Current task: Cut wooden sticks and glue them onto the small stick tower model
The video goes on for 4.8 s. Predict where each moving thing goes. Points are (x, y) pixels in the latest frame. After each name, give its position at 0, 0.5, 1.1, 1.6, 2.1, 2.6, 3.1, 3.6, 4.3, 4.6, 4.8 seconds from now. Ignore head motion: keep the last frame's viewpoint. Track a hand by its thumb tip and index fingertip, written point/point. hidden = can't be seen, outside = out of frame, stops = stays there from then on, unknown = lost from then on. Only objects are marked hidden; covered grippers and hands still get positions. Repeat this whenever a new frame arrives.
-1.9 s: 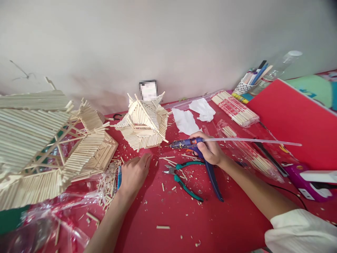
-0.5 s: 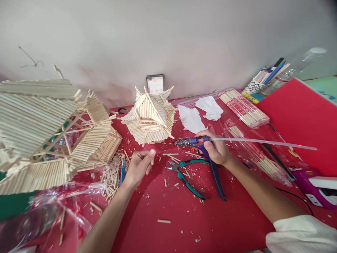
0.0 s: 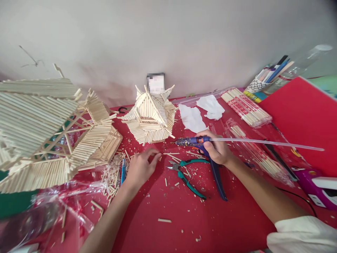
blue hot glue gun: (194, 141) (192, 142) (194, 142) (194, 139) (198, 137) (198, 137) (199, 137) (198, 139) (194, 143) (189, 143) (186, 144)
left hand: (158, 154)/(159, 154) (150, 157)/(161, 145) (151, 156)/(162, 145) (150, 155)/(161, 144) (151, 155)/(161, 144) (151, 154)/(161, 144) (152, 155)/(162, 144) (153, 155)/(162, 143) (156, 155)/(163, 143) stops
right hand: (202, 141)/(195, 138) (200, 141)/(194, 140) (209, 138)/(193, 138) (211, 133)/(196, 133) (220, 131)/(202, 127) (211, 134)/(201, 129) (222, 137)/(199, 125) (197, 143)/(195, 140) (188, 148)/(191, 144) (182, 149)/(185, 145) (180, 149)/(183, 145)

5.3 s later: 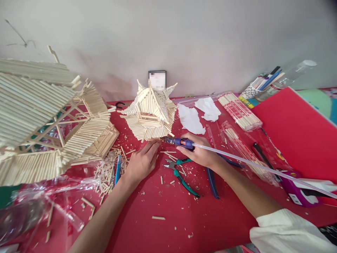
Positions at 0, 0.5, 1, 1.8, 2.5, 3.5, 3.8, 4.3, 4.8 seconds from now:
left hand: (154, 153)/(162, 142) (154, 153)/(161, 142) (154, 152)/(161, 142) (154, 153)/(162, 141) (154, 153)/(161, 140) (156, 145)/(155, 143) (158, 142)/(157, 142) stops

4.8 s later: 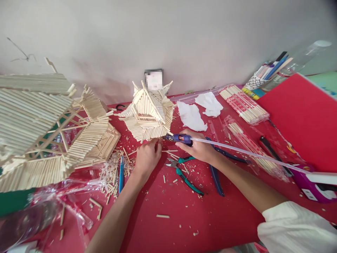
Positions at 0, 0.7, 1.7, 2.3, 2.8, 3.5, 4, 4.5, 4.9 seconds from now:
blue hot glue gun: (183, 139) (183, 142) (184, 146) (181, 147) (181, 145) (183, 142) (184, 137) stops
left hand: (158, 142)/(159, 141) (159, 143)/(160, 141) (158, 144)/(160, 143) (158, 142)/(158, 145) (158, 142)/(157, 149) (158, 142)/(156, 147) (158, 142)/(156, 146) (158, 142)/(156, 143) (158, 142)/(156, 142)
right hand: (176, 143)/(180, 140) (177, 146)/(179, 140) (179, 150)/(178, 146) (177, 148)/(181, 147) (175, 148)/(182, 147) (177, 144)/(184, 146) (179, 141)/(187, 143) stops

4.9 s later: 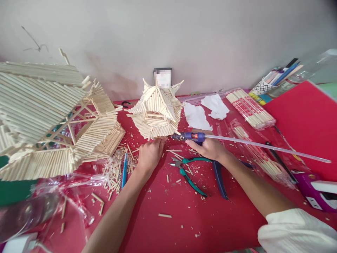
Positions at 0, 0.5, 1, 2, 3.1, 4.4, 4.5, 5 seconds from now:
blue hot glue gun: (192, 137) (193, 135) (199, 131) (191, 130) stops
right hand: (186, 140)/(193, 143) (188, 140)/(191, 141) (197, 141)/(199, 138) (182, 165)/(184, 167) (192, 164)/(194, 165) (176, 141)/(171, 142) (176, 141)/(170, 141) (173, 139)/(168, 140)

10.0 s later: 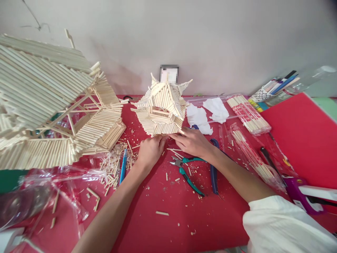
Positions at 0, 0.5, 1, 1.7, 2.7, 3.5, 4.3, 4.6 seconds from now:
left hand: (164, 138)/(163, 139) (164, 138)/(163, 139) (164, 138)/(163, 139) (164, 138)/(163, 139) (152, 140)/(150, 147) stops
right hand: (177, 137)/(167, 134) (176, 136)/(168, 134) (177, 137)/(169, 135) (177, 138)/(169, 135) (169, 136)/(171, 136) (172, 136)/(168, 135) stops

